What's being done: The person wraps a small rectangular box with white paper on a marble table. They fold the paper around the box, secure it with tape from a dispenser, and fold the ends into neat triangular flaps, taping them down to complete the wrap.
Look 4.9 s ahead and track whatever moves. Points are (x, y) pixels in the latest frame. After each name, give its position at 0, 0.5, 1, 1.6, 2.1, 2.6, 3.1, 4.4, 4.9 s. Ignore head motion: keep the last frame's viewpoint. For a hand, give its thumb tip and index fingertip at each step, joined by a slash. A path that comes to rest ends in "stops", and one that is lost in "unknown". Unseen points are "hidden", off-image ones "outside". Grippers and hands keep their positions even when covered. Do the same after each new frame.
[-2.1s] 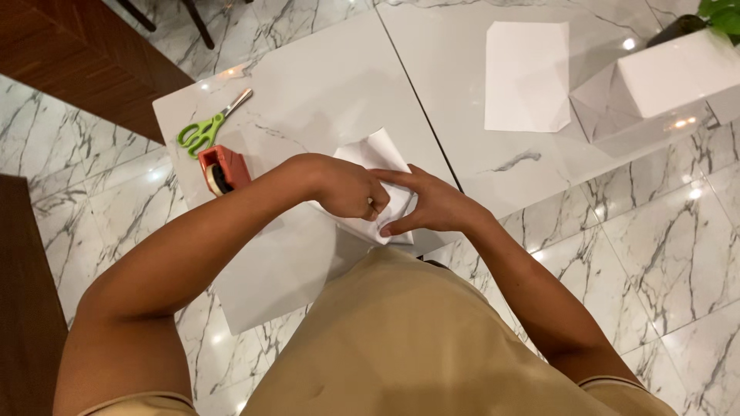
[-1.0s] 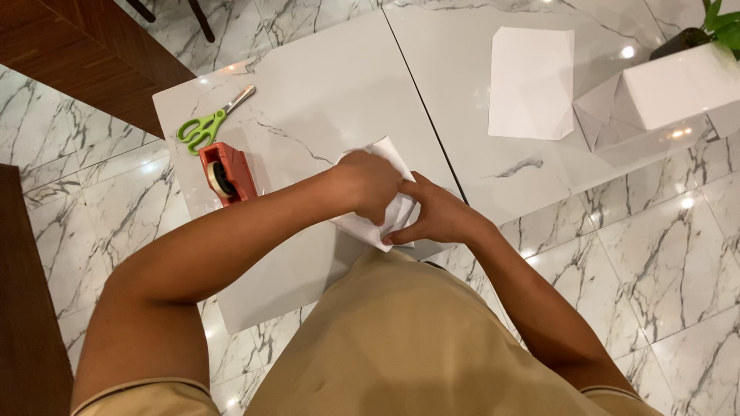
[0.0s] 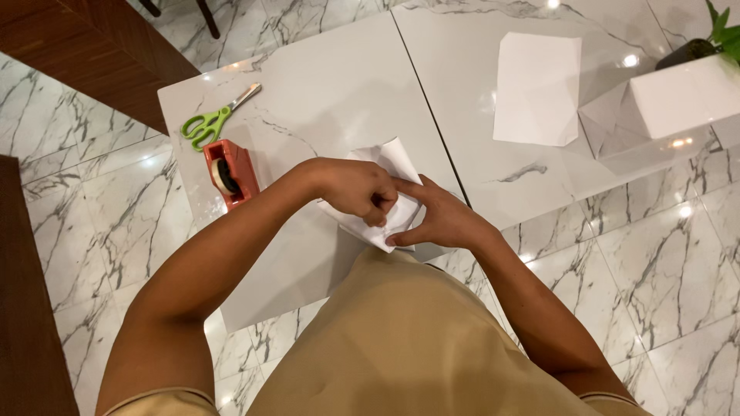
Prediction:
small box wrapped in white paper: (382, 199) (379, 200) (383, 199) (375, 202) (374, 212) (371, 217) (376, 209) (370, 195) (367, 196)
left hand: (379, 226)/(367, 218) (373, 220)/(368, 215) (376, 223)/(361, 209) (373, 221)/(342, 149) (382, 230)/(345, 156) (369, 239)/(346, 156) (359, 250)/(355, 153) (364, 216)/(336, 159) (202, 221)/(203, 217)
right hand: (393, 248)/(387, 183) (390, 248)/(383, 183) (383, 232)/(381, 181) (382, 247)/(375, 184) (403, 208)/(383, 178) (390, 223)/(363, 189) (371, 255)/(349, 219) (378, 239)/(376, 207) (378, 235)/(377, 210)

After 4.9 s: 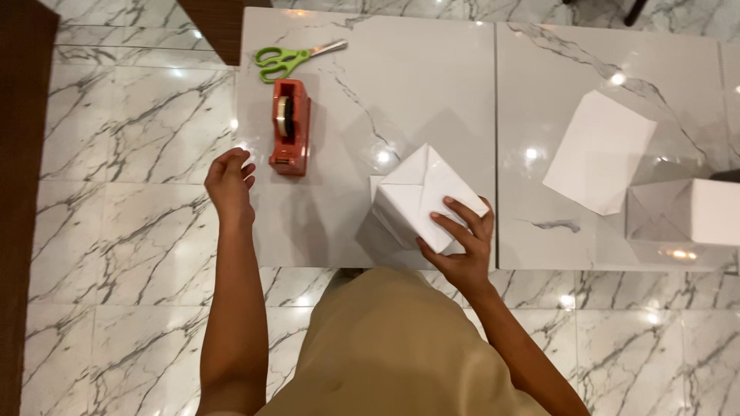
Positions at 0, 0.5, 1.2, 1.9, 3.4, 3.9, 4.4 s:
small box wrapped in white paper: (425, 200) (423, 202) (425, 218) (421, 227) (416, 208) (421, 210) (415, 208)
left hand: (244, 156)/(245, 152) (284, 136)/(288, 140) (414, 229)/(432, 198) (423, 210)/(432, 203) (413, 187)/(406, 150) (409, 220)/(406, 152) (257, 136)/(257, 142)
right hand: (418, 240)/(432, 217) (418, 240)/(431, 216) (424, 234)/(444, 204) (436, 216)/(442, 206) (403, 247)/(424, 217) (408, 249)/(427, 220) (412, 248)/(428, 219)

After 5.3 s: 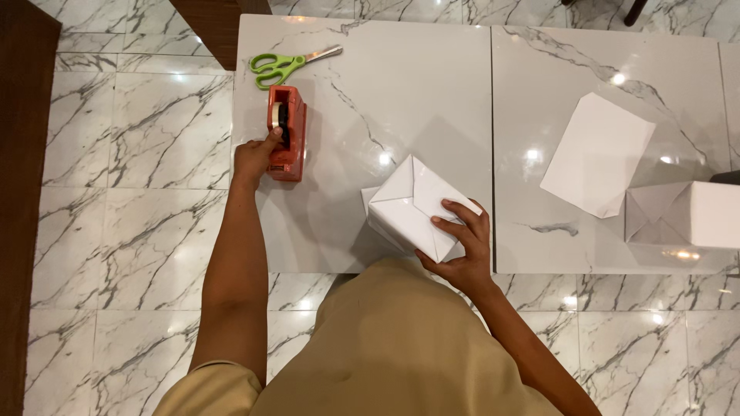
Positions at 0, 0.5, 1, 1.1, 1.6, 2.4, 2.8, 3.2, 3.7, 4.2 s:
small box wrapped in white paper: (421, 210) (420, 207) (420, 206) (418, 206) (419, 208) (424, 226) (440, 231) (434, 229) stops
left hand: (281, 130)/(277, 149) (273, 145)/(277, 154) (274, 165)/(279, 175) (274, 164)/(277, 174) (275, 162)/(282, 164) (388, 212)/(421, 183) (450, 227)/(464, 211) (435, 225)/(443, 212) (436, 232)/(440, 215) (426, 239)/(401, 192)
right hand: (418, 250)/(434, 221) (418, 248)/(434, 217) (418, 246)/(433, 217) (418, 248)/(434, 218) (417, 249)/(434, 221) (424, 264)/(441, 230) (425, 267)/(466, 221) (424, 269)/(457, 222) (424, 267)/(452, 228) (422, 267)/(447, 241)

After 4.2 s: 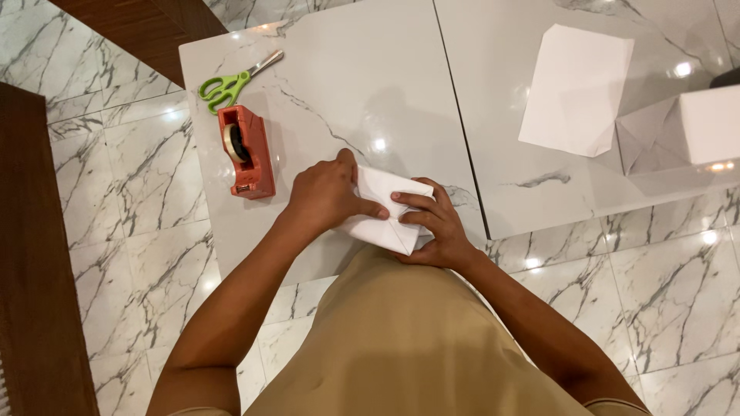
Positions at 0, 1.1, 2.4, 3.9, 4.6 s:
small box wrapped in white paper: (385, 210) (363, 203) (352, 198) (360, 231) (364, 228)
left hand: (384, 222)/(350, 181) (255, 172)/(263, 165) (243, 182)/(252, 192) (365, 197)/(357, 164) (362, 190)/(354, 191)
right hand: (391, 249)/(403, 220) (387, 253)/(365, 196) (361, 195)/(362, 150) (379, 184)/(368, 178) (388, 183)/(368, 173)

